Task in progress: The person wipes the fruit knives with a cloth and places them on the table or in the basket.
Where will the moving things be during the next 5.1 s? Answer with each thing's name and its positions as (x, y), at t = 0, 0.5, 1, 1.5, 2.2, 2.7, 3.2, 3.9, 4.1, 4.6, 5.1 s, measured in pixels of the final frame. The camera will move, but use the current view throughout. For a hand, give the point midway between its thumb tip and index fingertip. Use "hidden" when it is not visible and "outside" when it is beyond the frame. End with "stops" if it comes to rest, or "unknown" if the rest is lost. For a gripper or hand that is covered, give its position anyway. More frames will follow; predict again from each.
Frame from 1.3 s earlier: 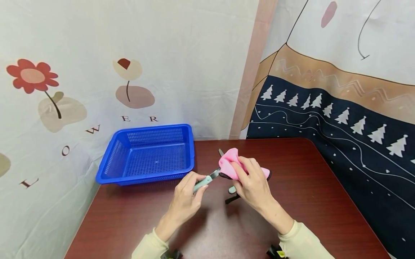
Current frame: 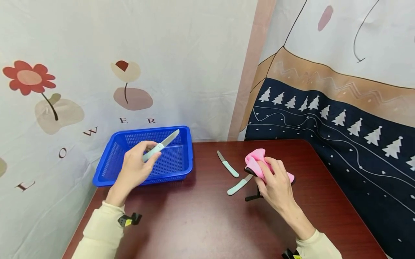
pink cloth with black trim: (259, 164) (262, 166) (263, 167) (265, 168) (266, 169) (275, 171) (281, 173) (285, 176) stops
mint-handled fruit knife: (160, 147) (153, 139) (157, 146) (159, 151) stops
left hand: (152, 150) (144, 142) (147, 148) (149, 143) (164, 133) (201, 140) (233, 166) (237, 184) (236, 185) (235, 186) (229, 183)
right hand: (252, 169) (254, 171) (257, 173) (257, 174) (259, 174) (268, 175) (274, 175) (277, 179) stops

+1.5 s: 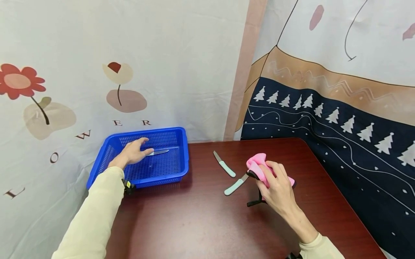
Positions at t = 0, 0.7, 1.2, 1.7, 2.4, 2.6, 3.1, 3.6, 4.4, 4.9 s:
pink cloth with black trim: (261, 168) (262, 168) (271, 170) (277, 171) (281, 175) (281, 175) (280, 176) (280, 176) (262, 172) (239, 171)
mint-handled fruit knife: (237, 184) (237, 184) (237, 184) (237, 184) (237, 184) (239, 182) (238, 181) (237, 179) (236, 169) (229, 174)
left hand: (144, 145) (159, 134) (197, 141) (229, 166) (233, 184) (233, 185) (232, 185) (226, 183) (209, 178) (206, 181)
right hand: (253, 173) (255, 173) (264, 174) (270, 174) (274, 177) (274, 178) (274, 178) (273, 179) (254, 175) (232, 177)

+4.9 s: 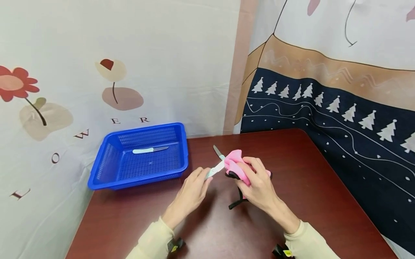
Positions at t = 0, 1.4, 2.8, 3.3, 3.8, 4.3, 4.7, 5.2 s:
pink cloth with black trim: (238, 165) (238, 158) (223, 172) (228, 167) (238, 159) (247, 155) (228, 169) (224, 173)
right hand: (230, 171) (232, 163) (218, 177) (223, 172) (232, 163) (239, 160) (223, 173) (219, 176)

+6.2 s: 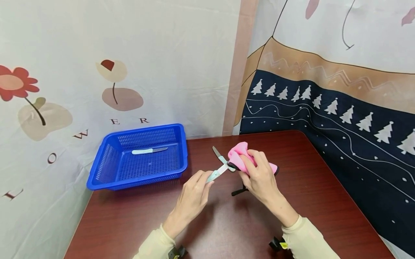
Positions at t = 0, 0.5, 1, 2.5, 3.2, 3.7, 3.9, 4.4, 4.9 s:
pink cloth with black trim: (242, 158) (246, 156) (223, 176) (247, 156) (223, 176) (228, 169) (231, 166) (250, 154) (253, 155)
mint-handled fruit knife: (217, 173) (218, 172) (212, 178) (217, 173) (209, 180) (213, 177) (214, 175) (217, 176) (214, 171)
right hand: (236, 162) (239, 162) (219, 180) (240, 161) (219, 180) (224, 174) (227, 171) (242, 159) (245, 159)

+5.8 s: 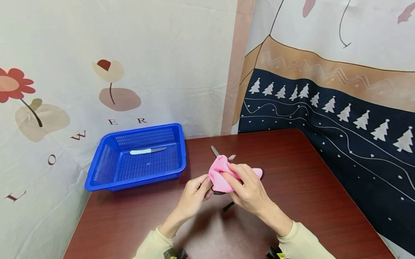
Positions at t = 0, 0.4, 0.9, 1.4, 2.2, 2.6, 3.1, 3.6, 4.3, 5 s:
pink cloth with black trim: (223, 175) (232, 164) (248, 153) (249, 154) (221, 176) (225, 172) (237, 159) (250, 152) (223, 175) (232, 164)
mint-handled fruit knife: (211, 183) (216, 177) (217, 175) (216, 174) (211, 184) (212, 182) (216, 176) (217, 175) (212, 185) (216, 178)
right hand: (218, 178) (227, 169) (241, 157) (240, 158) (216, 179) (220, 176) (231, 165) (243, 157) (218, 179) (227, 170)

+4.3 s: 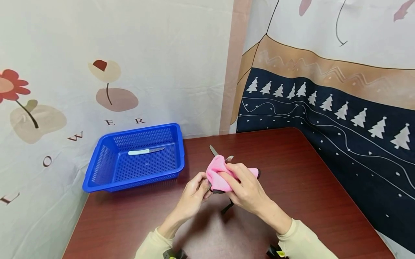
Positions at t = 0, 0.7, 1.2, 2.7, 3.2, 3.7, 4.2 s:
pink cloth with black trim: (221, 174) (230, 163) (247, 151) (226, 170) (236, 158) (250, 150) (226, 172)
mint-handled fruit knife: (210, 184) (215, 177) (216, 177) (212, 181) (215, 177) (216, 177) (213, 181)
right hand: (216, 178) (226, 169) (239, 157) (220, 175) (230, 163) (242, 155) (222, 175)

